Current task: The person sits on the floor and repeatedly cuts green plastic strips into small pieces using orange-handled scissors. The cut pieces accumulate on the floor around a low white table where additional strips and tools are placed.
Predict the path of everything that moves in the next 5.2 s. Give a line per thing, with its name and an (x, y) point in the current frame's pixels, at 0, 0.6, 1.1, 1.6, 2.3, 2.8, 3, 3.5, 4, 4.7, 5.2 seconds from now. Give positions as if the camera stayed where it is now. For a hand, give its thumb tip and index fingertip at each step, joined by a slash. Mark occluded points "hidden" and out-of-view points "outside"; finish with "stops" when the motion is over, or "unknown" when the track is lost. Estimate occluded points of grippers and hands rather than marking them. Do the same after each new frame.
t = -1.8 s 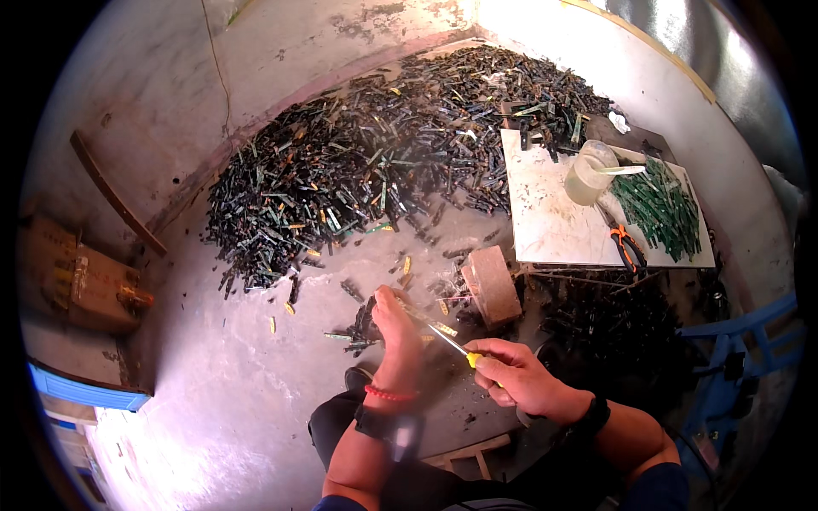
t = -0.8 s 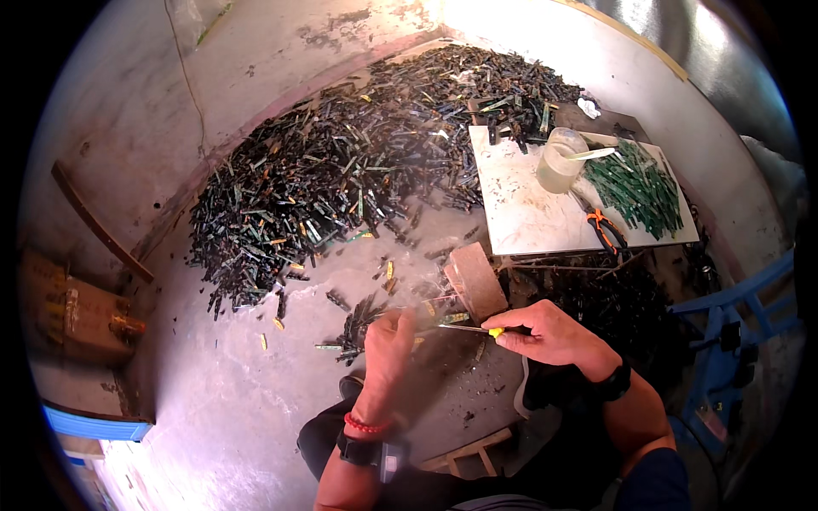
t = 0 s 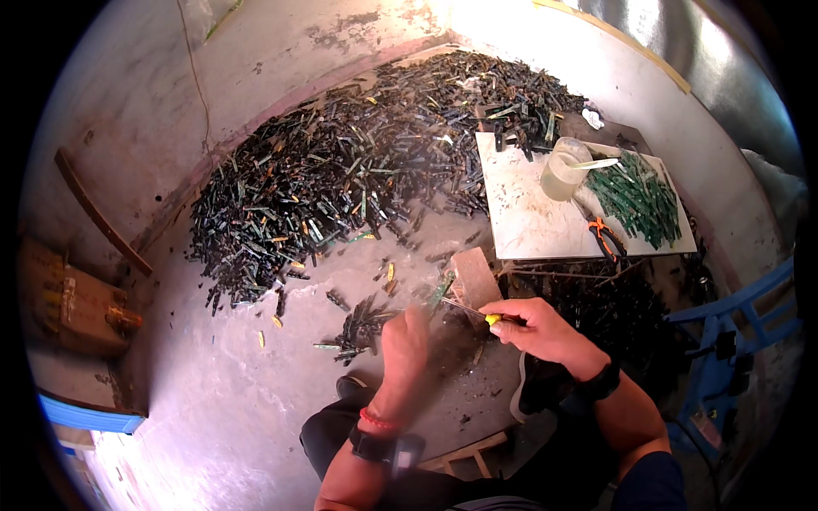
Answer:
yellow and black screwdriver: (491, 318) (483, 338) (490, 328) (480, 328) (496, 325) (514, 326) (520, 324) (520, 324) (516, 327) (500, 345) (473, 343)
green circuit board strip: (437, 296) (435, 299) (432, 296) (453, 297) (463, 311) (462, 311) (466, 310) (470, 313) (478, 323) (467, 340) (435, 319)
left hand: (416, 305)/(418, 336) (455, 310)/(447, 339) (421, 303)/(422, 326) (430, 304)/(426, 334) (439, 305)/(436, 335) (457, 320)/(446, 325) (462, 321)/(450, 325) (454, 310)/(447, 340) (452, 316)/(450, 342) (432, 313)/(440, 344) (384, 289)/(424, 307)
right hand: (497, 324)/(485, 313) (496, 337)/(478, 340) (501, 331)/(489, 318) (487, 331)/(478, 315) (506, 330)/(494, 322) (526, 327)/(513, 321) (529, 327)/(516, 320) (532, 324)/(519, 318) (528, 332)/(521, 325) (509, 345)/(496, 348) (483, 338)/(470, 343)

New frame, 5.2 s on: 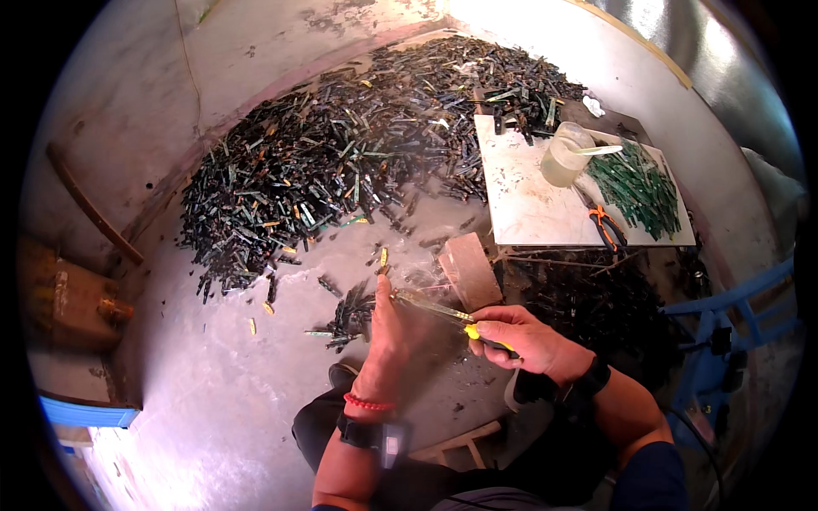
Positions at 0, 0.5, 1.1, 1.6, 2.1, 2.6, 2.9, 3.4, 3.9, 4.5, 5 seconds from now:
yellow and black screwdriver: (472, 331) (436, 339) (429, 333) (428, 334) (426, 330) (428, 337) (429, 335) (430, 318) (430, 324) (437, 329) (434, 318)
green circuit board strip: (432, 305) (411, 305) (405, 301) (411, 298) (408, 296) (409, 304) (411, 303) (407, 300) (406, 305) (411, 305) (411, 300)
black plastic strip casing: (429, 308) (409, 307) hidden hidden hidden hidden hidden hidden hidden hidden hidden
left hand: (379, 273)/(420, 293) (367, 278)/(402, 287) (368, 280)/(404, 297) (377, 276)/(410, 296) (379, 274)/(409, 294) (385, 275)/(412, 301) (385, 272)/(414, 297) (372, 274)/(401, 290) (374, 273)/(401, 292) (380, 272)/(404, 292) (381, 272)/(409, 286)
right hand: (482, 326)/(468, 331) (446, 339)/(435, 341) (434, 342)/(433, 329) (433, 343)/(428, 329) (432, 332)/(419, 326) (435, 340)/(427, 337) (434, 336)/(429, 336) (435, 326)/(439, 314) (431, 329)/(431, 323) (445, 321)/(442, 329) (440, 330)/(444, 325)

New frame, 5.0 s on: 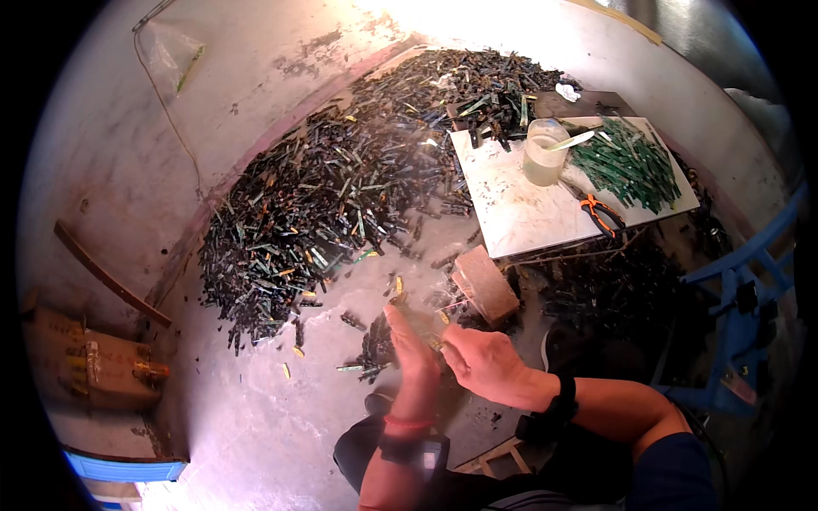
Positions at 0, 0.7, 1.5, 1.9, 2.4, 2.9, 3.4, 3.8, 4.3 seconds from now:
yellow and black screwdriver: (442, 341) (445, 344) (441, 336) (449, 332) (455, 333) (452, 326) (546, 215) stops
green circuit board strip: (419, 327) (421, 327) (411, 329) (420, 333) (415, 340) (414, 339) (434, 336) (441, 337) (445, 346)
black plastic strip casing: hidden hidden (408, 330) (417, 334) (412, 341) (411, 340) (431, 337) (438, 339) (444, 349)
left hand: (387, 306)/(416, 313) (390, 306)/(418, 318) (394, 307)/(426, 322) (394, 307)/(423, 331) (390, 312)/(422, 341) (399, 311)/(431, 342) (416, 310)/(438, 345) (422, 309)/(444, 345) (438, 320)/(448, 309)
right hand: (449, 351)/(452, 346) (448, 342)/(443, 339) (451, 353)/(445, 335) (452, 339)/(451, 339) (459, 341)/(453, 334) (468, 346)/(463, 335) (548, 228)/(545, 209) (545, 219)/(545, 204) (459, 353)/(438, 316)

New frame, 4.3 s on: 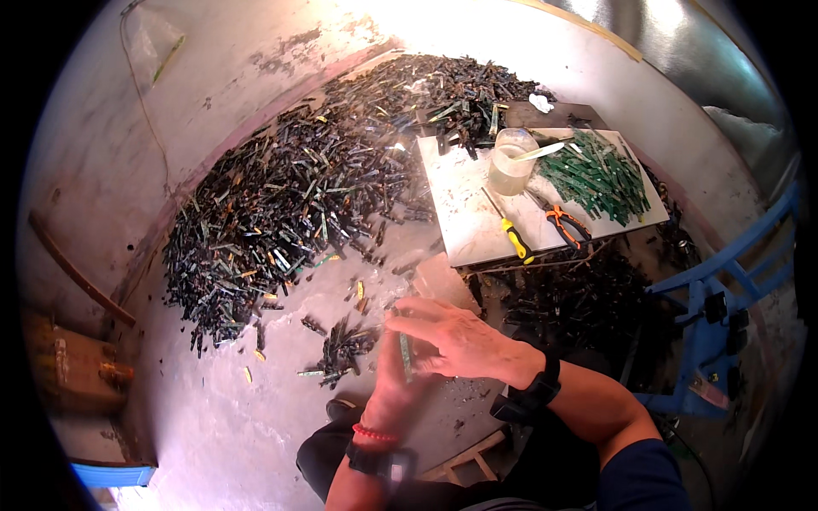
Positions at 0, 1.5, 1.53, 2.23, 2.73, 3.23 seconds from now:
green circuit board strip: (406, 354) (427, 308) (427, 308) (425, 271) (393, 293) (445, 257)
black plastic strip casing: (405, 356) (441, 344) (441, 344) (439, 345) (426, 354) (424, 346)
left hand: (399, 327)/(410, 316) (415, 316)/(431, 357) (415, 316)/(431, 357) (424, 322)/(446, 333) (421, 326)/(435, 349) (414, 320)/(426, 349)
right hand: (420, 361)/(399, 324) (426, 313)/(431, 304) (426, 312)/(433, 304) (430, 294)/(443, 299) (421, 305)/(433, 307) (437, 289)/(434, 297)

